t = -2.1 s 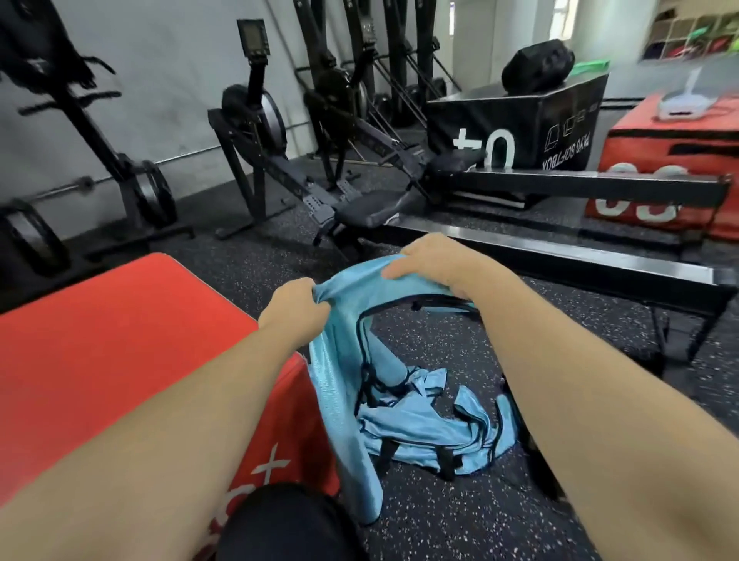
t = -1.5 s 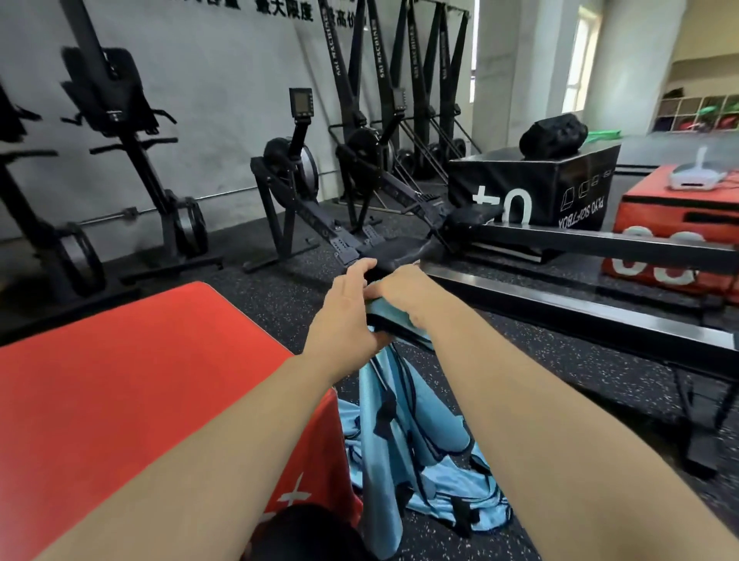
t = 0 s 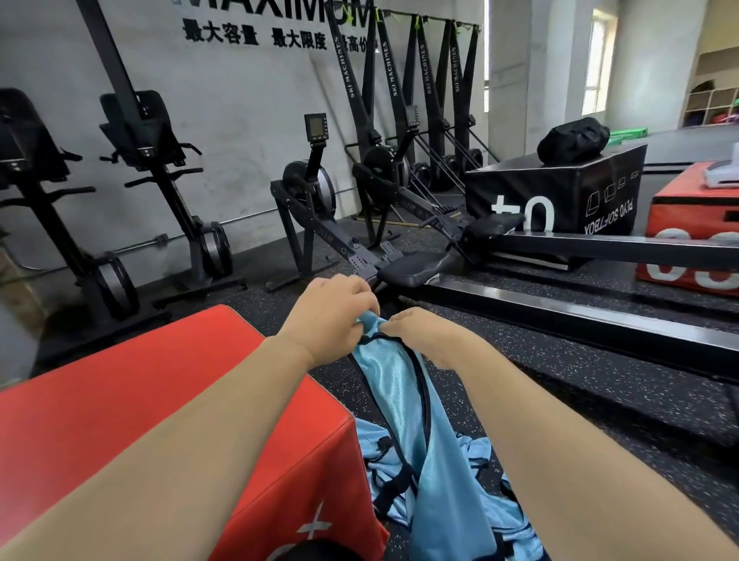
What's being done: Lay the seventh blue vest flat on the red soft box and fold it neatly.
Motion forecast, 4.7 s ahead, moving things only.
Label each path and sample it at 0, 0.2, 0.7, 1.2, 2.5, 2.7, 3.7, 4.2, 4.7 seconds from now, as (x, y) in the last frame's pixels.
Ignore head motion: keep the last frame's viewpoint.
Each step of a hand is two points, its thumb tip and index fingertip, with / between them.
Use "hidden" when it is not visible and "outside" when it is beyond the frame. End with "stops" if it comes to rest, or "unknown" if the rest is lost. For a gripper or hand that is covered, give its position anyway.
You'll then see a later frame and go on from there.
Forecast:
light blue vest with black trim: (421, 445) (419, 440) (395, 429) (408, 434) (346, 416) (343, 414) (399, 471) (418, 470) (446, 444)
left hand: (357, 316)/(378, 307) (375, 338)/(386, 315) (359, 308)/(357, 324) (380, 334)/(371, 312) (309, 319)/(321, 326) (307, 325)/(317, 332) (328, 350)/(321, 357) (360, 340)/(336, 341) (380, 343)/(371, 349)
right hand: (380, 329)/(392, 336) (365, 323)/(369, 340) (400, 349)/(400, 349) (407, 343)/(396, 351) (416, 394)/(419, 381) (419, 361)/(422, 357) (431, 292)/(456, 305) (450, 297)/(471, 311) (461, 305)/(484, 306)

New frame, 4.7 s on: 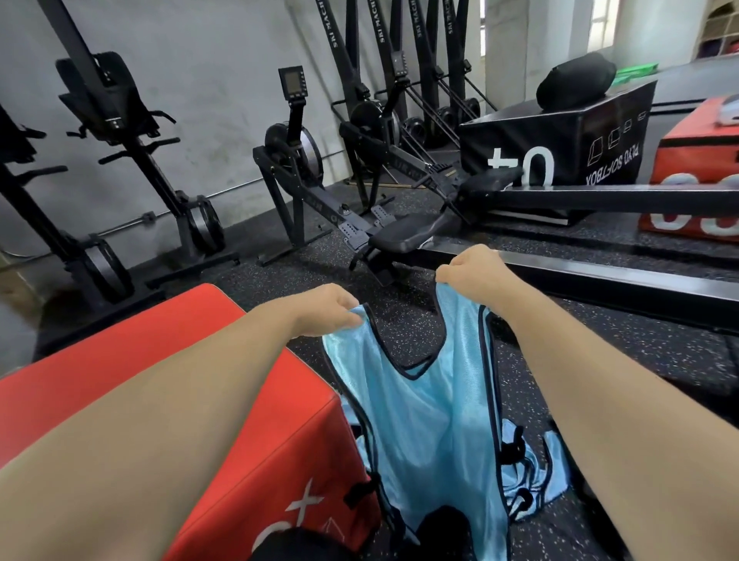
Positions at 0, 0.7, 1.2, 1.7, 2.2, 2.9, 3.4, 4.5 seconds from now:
light blue vest with black trim: (430, 422) (431, 366) (330, 271) (186, 347) (117, 413) (99, 435) (99, 435) (97, 458)
left hand: (356, 321)/(345, 329) (362, 258)/(360, 262) (228, 186)/(228, 199) (55, 319)/(51, 332) outside (24, 469)/(53, 447) (49, 540)/(66, 485) (87, 531)/(52, 554)
right hand: (442, 275)/(466, 276) (446, 244)/(464, 245) (280, 181)/(304, 179) (118, 295)/(127, 300) outside outside (204, 458)/(202, 431) (242, 412)/(243, 406)

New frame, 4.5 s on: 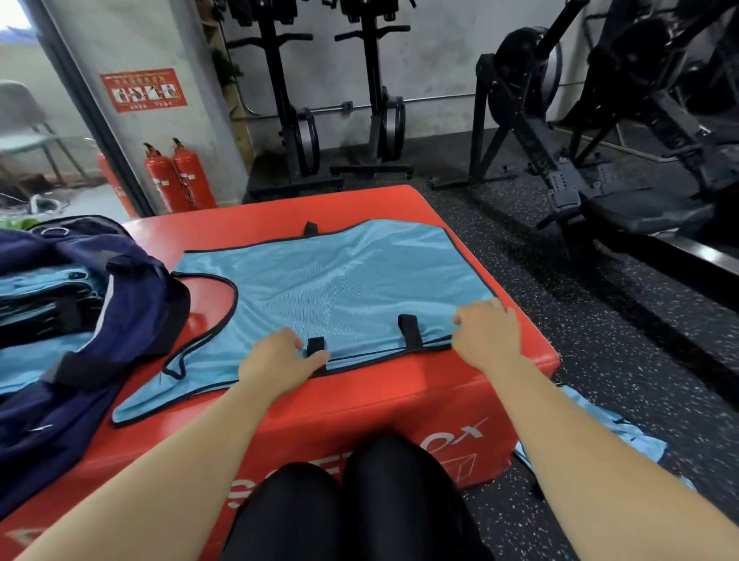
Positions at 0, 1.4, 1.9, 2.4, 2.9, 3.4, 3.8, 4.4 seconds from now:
light blue vest with black trim: (341, 301) (340, 311) (340, 315) (340, 315) (358, 304) stops
left hand: (325, 352)/(298, 354) (262, 397)/(242, 403) (317, 391)/(293, 350) (343, 367)/(318, 309) (373, 307)/(355, 286) (311, 249)/(322, 232) (317, 252)/(323, 240) (318, 237)/(304, 215)
right hand: (461, 324)/(458, 319) (433, 355)/(433, 358) (397, 375)/(415, 337) (356, 337)/(380, 298) (367, 290)/(377, 277) (407, 250)/(399, 239) (406, 244)/(406, 237) (430, 229)/(425, 209)

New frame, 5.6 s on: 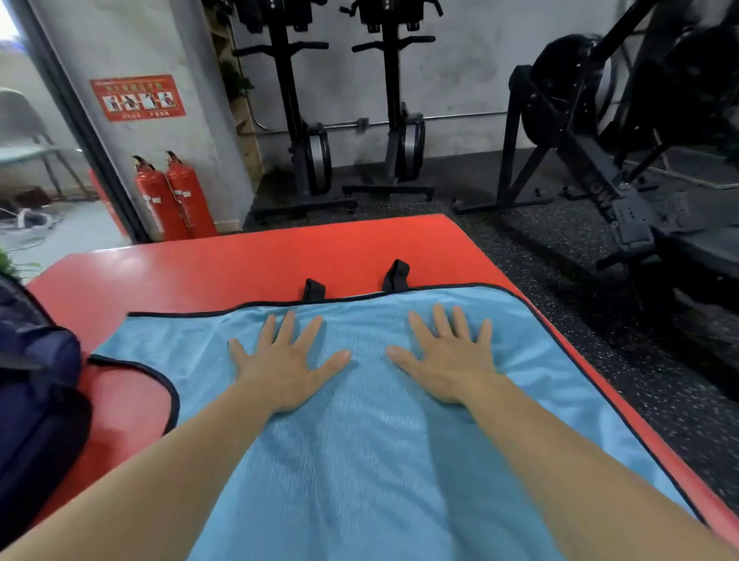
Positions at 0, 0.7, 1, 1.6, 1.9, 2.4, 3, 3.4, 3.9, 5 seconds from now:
light blue vest with black trim: (358, 416) (358, 416) (358, 416) (353, 424) (352, 418) (353, 429) (372, 510) (374, 529) outside outside
left hand: (347, 353)/(319, 314) (340, 484)/(309, 394) (346, 500)/(312, 415) (296, 316)/(291, 304) (272, 322)/(271, 311) (258, 307)/(250, 305) (215, 408)/(201, 423) (158, 547)/(181, 545) outside outside
right hand: (392, 345)/(414, 306) (460, 445)/(482, 379) (472, 474)/(500, 411) (418, 302)/(423, 311) (435, 304)/(430, 295) (452, 299)/(450, 294) (531, 387)/(514, 383) (604, 510)/(573, 503) outside outside

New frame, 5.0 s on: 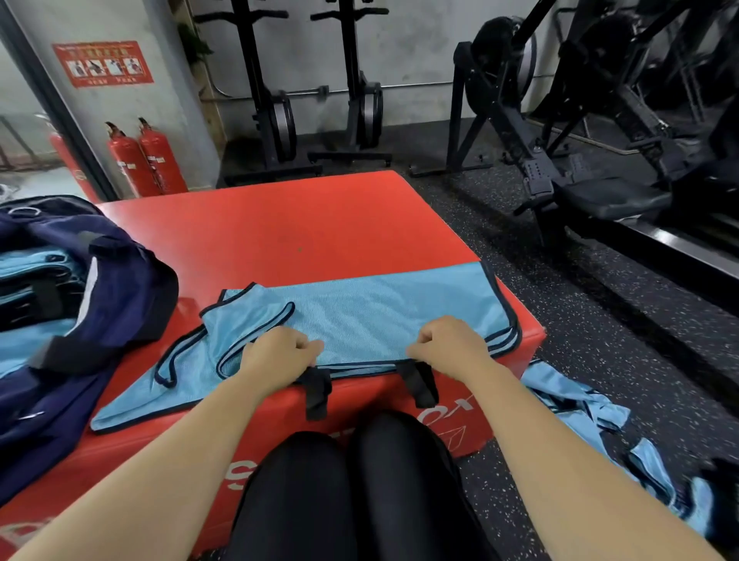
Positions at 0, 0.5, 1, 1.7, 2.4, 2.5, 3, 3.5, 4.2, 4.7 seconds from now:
light blue vest with black trim: (352, 326) (355, 328) (350, 311) (350, 311) (350, 311) (350, 311) (327, 306) (306, 320) (316, 313) (337, 311)
left hand: (317, 342)/(303, 366) (328, 341)/(322, 345) (406, 354)/(385, 306) (409, 352)/(385, 306) (370, 310)/(354, 271) (313, 309)/(308, 280) (244, 330)/(245, 317) (125, 349)/(143, 324) (139, 293)/(159, 310) (235, 310)/(213, 298)
right hand: (414, 351)/(423, 358) (418, 337)/(425, 340) (466, 330)/(498, 312) (434, 302)/(454, 279) (401, 282)/(420, 255) (349, 294)/(365, 263) (287, 341)/(310, 305) (288, 343)/(310, 306) (214, 354)/(186, 290) (260, 335)/(284, 303)

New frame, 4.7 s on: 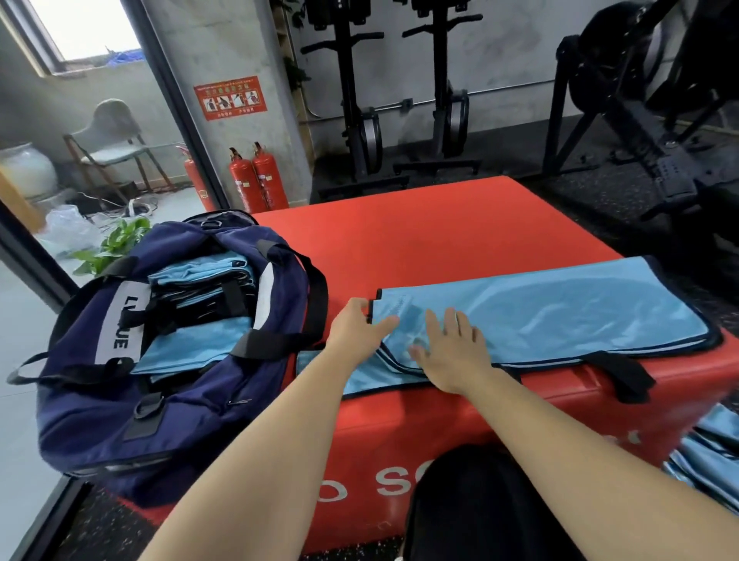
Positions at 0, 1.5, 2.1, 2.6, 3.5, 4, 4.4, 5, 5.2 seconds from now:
light blue vest with black trim: (508, 322) (498, 328) (515, 330) (523, 329) (576, 312) (586, 309) (594, 309) stops
left hand: (394, 316)/(366, 303) (377, 374)/(357, 345) (320, 391)/(300, 392) (323, 351)/(317, 343) (505, 357)/(470, 308) (520, 362)/(522, 305) (550, 387)/(524, 314) (606, 338)/(542, 297) (606, 341)/(545, 298)
right hand: (415, 342)/(432, 311) (451, 372)/(472, 334) (432, 397)/(444, 349) (432, 396)/(445, 353) (562, 285)/(575, 293) (678, 313)/(682, 312) (689, 322)/(712, 295) (658, 306)/(677, 273) (602, 317)/(618, 289)

